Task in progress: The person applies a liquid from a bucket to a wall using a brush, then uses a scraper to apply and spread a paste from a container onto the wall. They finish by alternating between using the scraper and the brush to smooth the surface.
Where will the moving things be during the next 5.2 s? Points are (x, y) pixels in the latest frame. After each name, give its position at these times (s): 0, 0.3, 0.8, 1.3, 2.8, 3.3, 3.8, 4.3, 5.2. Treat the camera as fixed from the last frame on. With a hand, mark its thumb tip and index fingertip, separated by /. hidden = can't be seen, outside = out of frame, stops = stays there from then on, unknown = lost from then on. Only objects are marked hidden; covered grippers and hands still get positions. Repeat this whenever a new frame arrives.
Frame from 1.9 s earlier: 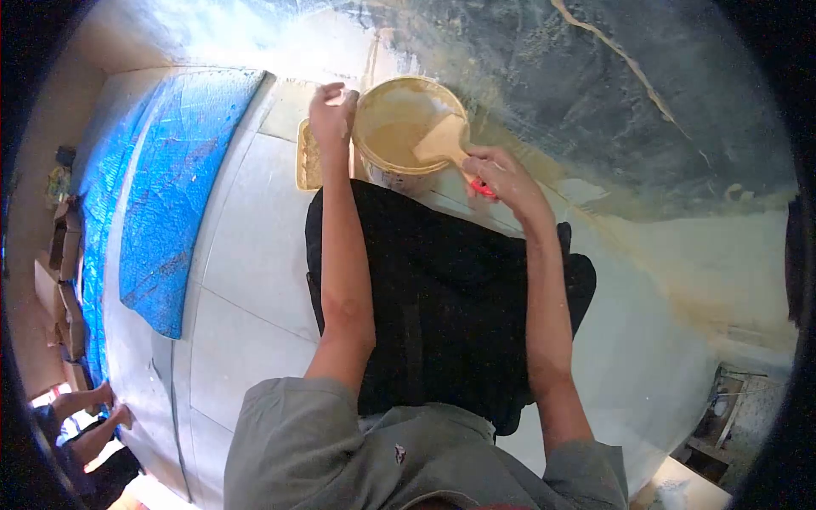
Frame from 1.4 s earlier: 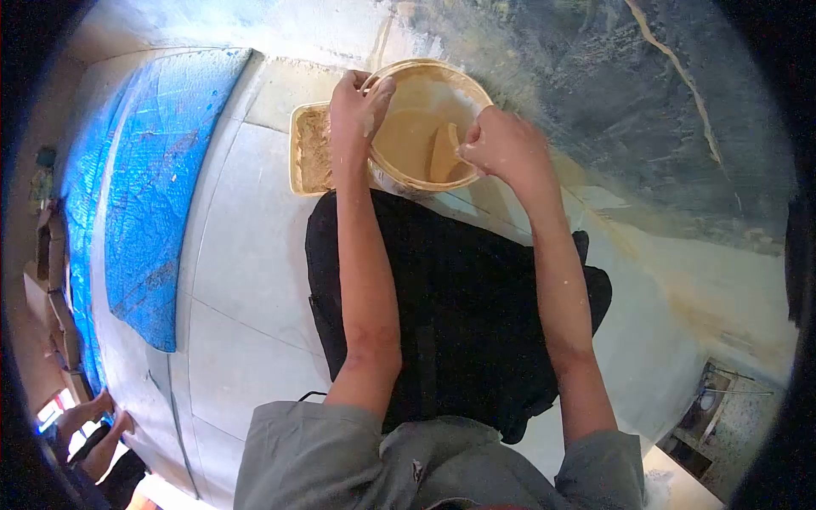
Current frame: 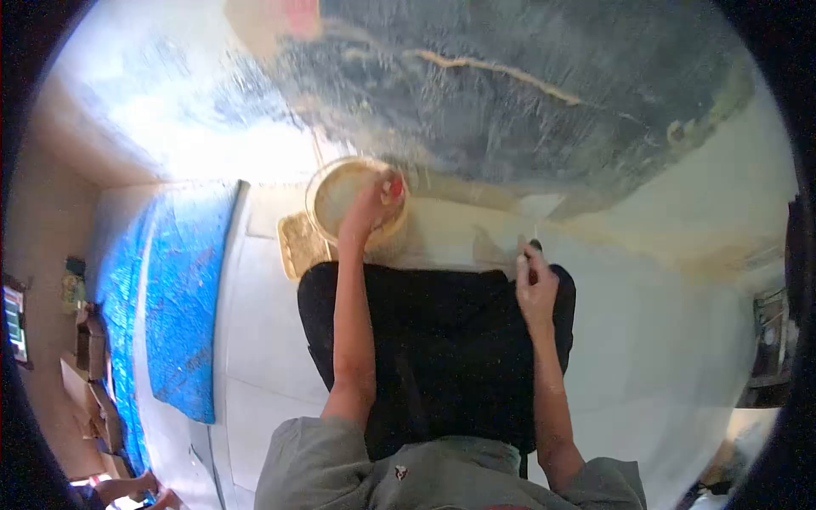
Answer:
wide paint brush with red-tipped handle: (389, 204) (365, 218) (371, 198) (372, 193) (344, 124) outside (293, 51) (252, 67) (294, 137)
left hand: (401, 196)/(396, 178) (355, 206)/(351, 196) (349, 197)/(347, 191) (341, 204)/(336, 205) (310, 157)/(314, 123) unknown
right hand: (522, 258)/(524, 245) (517, 264)/(521, 248) (517, 267)/(518, 251) (519, 267)/(521, 250) (514, 273)/(515, 256) (512, 273)/(512, 259) (510, 273)/(511, 260) (506, 272)/(507, 260) (503, 272)/(504, 261)

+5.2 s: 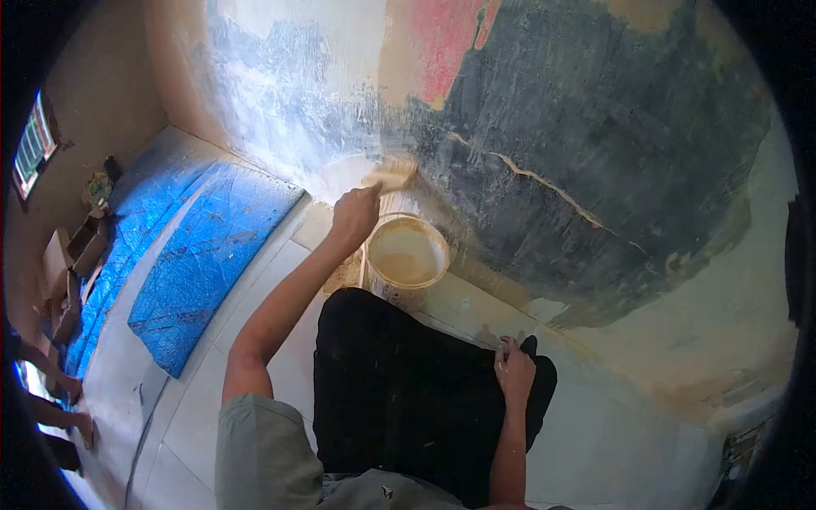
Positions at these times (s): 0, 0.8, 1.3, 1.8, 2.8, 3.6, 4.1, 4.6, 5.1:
wide paint brush with red-tipped handle: (388, 178) (412, 31) hidden hidden (436, 169) outside (537, 116) (554, 104) (513, 291)
left hand: (371, 197)/(377, 177) (406, 67)/(407, 39) unknown

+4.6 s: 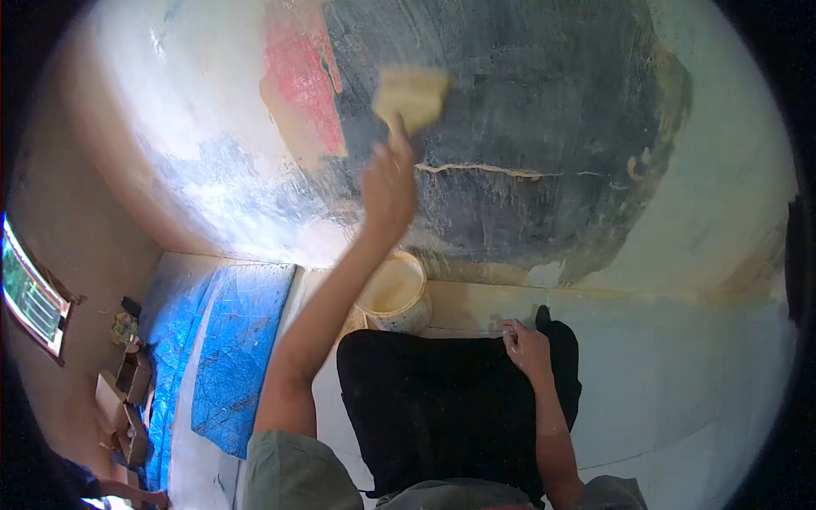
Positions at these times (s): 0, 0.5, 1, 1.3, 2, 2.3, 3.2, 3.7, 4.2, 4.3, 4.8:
wide paint brush with red-tipped handle: (408, 102) (488, 275) (521, 260) (475, 114) (438, 112) (469, 202) (396, 176) (425, 67) (443, 109) (462, 178) (463, 86)
left hand: (392, 163)/(389, 118) (484, 290)/(490, 305) (502, 325)/(504, 291) (499, 325)/(494, 290) (495, 326)/(492, 293) (499, 330)/(496, 298) (495, 328)/(493, 301) (498, 331)/(495, 304) (497, 330)/(494, 304) (498, 331)/(495, 304) (501, 334)/(498, 309)
right hand: (507, 334)/(508, 326) (491, 294)/(484, 309) (521, 287)/(529, 294) (504, 156)/(520, 149) (455, 166)/(463, 125) (486, 229)/(496, 209) (423, 214)/(416, 177) (457, 68)/(458, 54) (472, 160)/(471, 121) (485, 222)/(486, 189) (486, 81)/(493, 74)

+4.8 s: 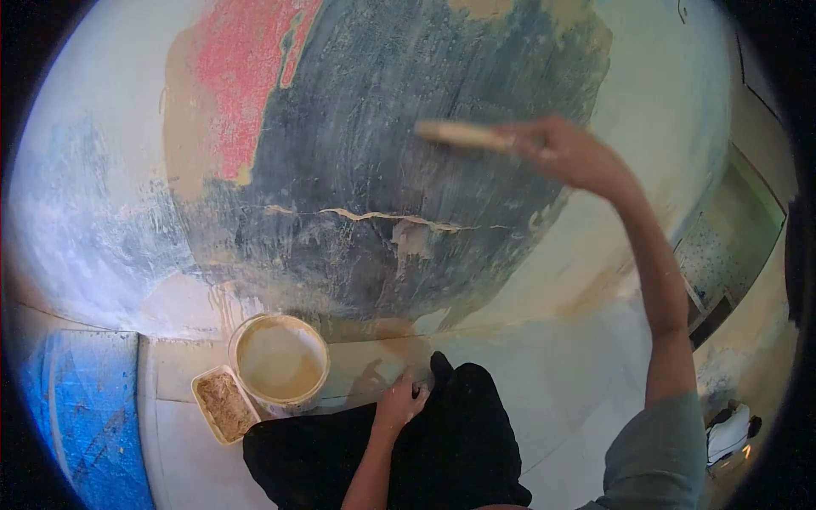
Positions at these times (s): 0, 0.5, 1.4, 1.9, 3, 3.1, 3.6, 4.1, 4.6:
wide paint brush with red-tipped handle: (468, 135) (440, 51) (523, 136) (407, 354) (444, 306) (449, 297) (442, 311) (438, 322) (432, 330)
left hand: (424, 389)/(410, 366) (422, 391)/(408, 368) (424, 385)/(411, 362) (414, 391)/(405, 383) (411, 391)/(404, 380) (412, 389)/(406, 377) (411, 385)/(407, 371) stops
right hand: (511, 142)/(500, 133) (462, 107)/(459, 64) (529, 176)/(531, 143) (416, 364)/(412, 352) (459, 306)/(459, 303) (467, 296)/(466, 298) (455, 311)/(459, 315) (451, 320)/(450, 320) (443, 327)/(445, 326)

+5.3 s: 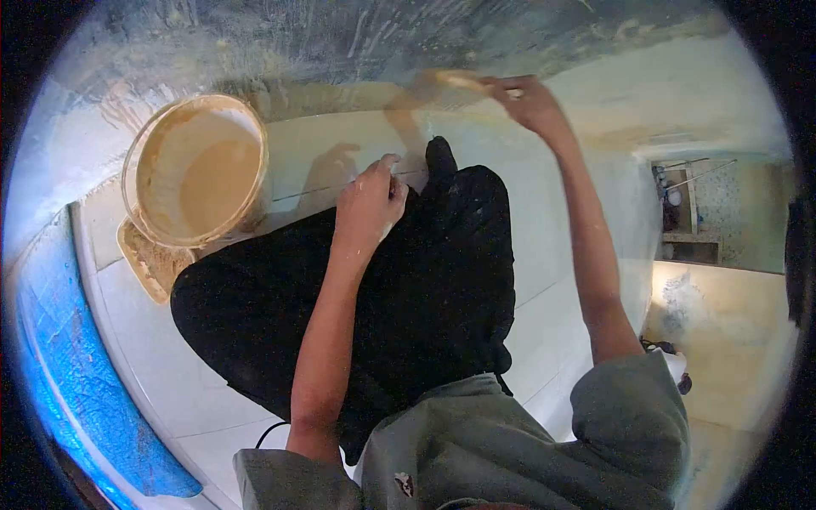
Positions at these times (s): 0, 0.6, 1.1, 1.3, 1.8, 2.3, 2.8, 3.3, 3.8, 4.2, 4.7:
wide paint brush with red-tipped handle: (462, 83) (425, 66) (381, 89) (385, 63) (355, 65) (430, 45) (487, 5) (422, 88) outside (500, 78) (652, 75)
left hand: (399, 184)/(393, 160) (402, 182)/(398, 163) (399, 184)/(391, 177) (401, 186)/(396, 167) (403, 182)/(394, 161) (400, 184)/(395, 162) (400, 184)/(394, 166) (398, 184)/(392, 165) (397, 183)/(391, 166) (388, 172)/(386, 155) (364, 173)/(367, 154)
right hand: (487, 90)/(485, 85) (456, 84)/(462, 86) (415, 107)/(419, 104) (416, 87)/(419, 89) (394, 85)/(389, 75) (474, 82)/(476, 73) (476, 67)/(492, 37) (441, 96)/(449, 103) (574, 17)/outside (502, 122)/(511, 98) (646, 116)/(649, 98)

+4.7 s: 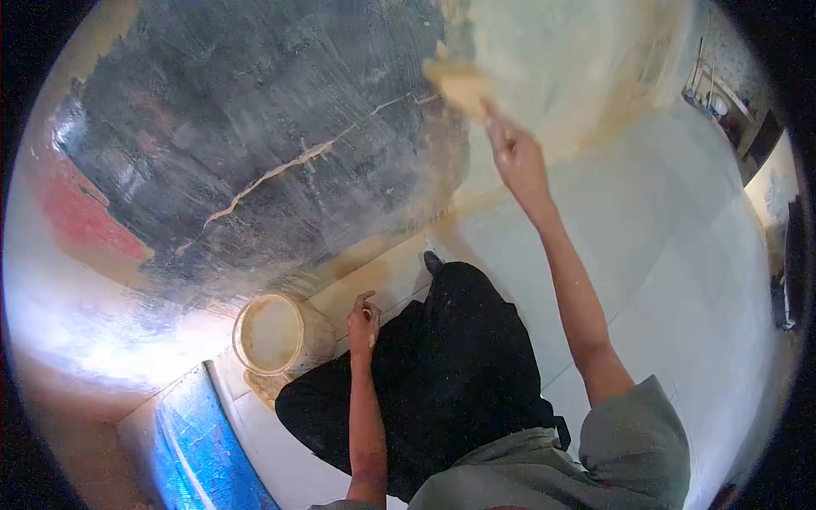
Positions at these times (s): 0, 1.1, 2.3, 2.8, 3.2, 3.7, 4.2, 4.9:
wide paint brush with red-tipped handle: (462, 88) (395, 37) (196, 212) (166, 245) (73, 197) (266, 314) (254, 332) (266, 325)
right hand: (491, 125)/(487, 103) (420, 81)/(423, 50) (230, 246)/(214, 215) (168, 237)/(183, 226) (91, 215)/(83, 187) (278, 314)/(279, 297) (274, 340)/(261, 316) (279, 322)/(263, 311)

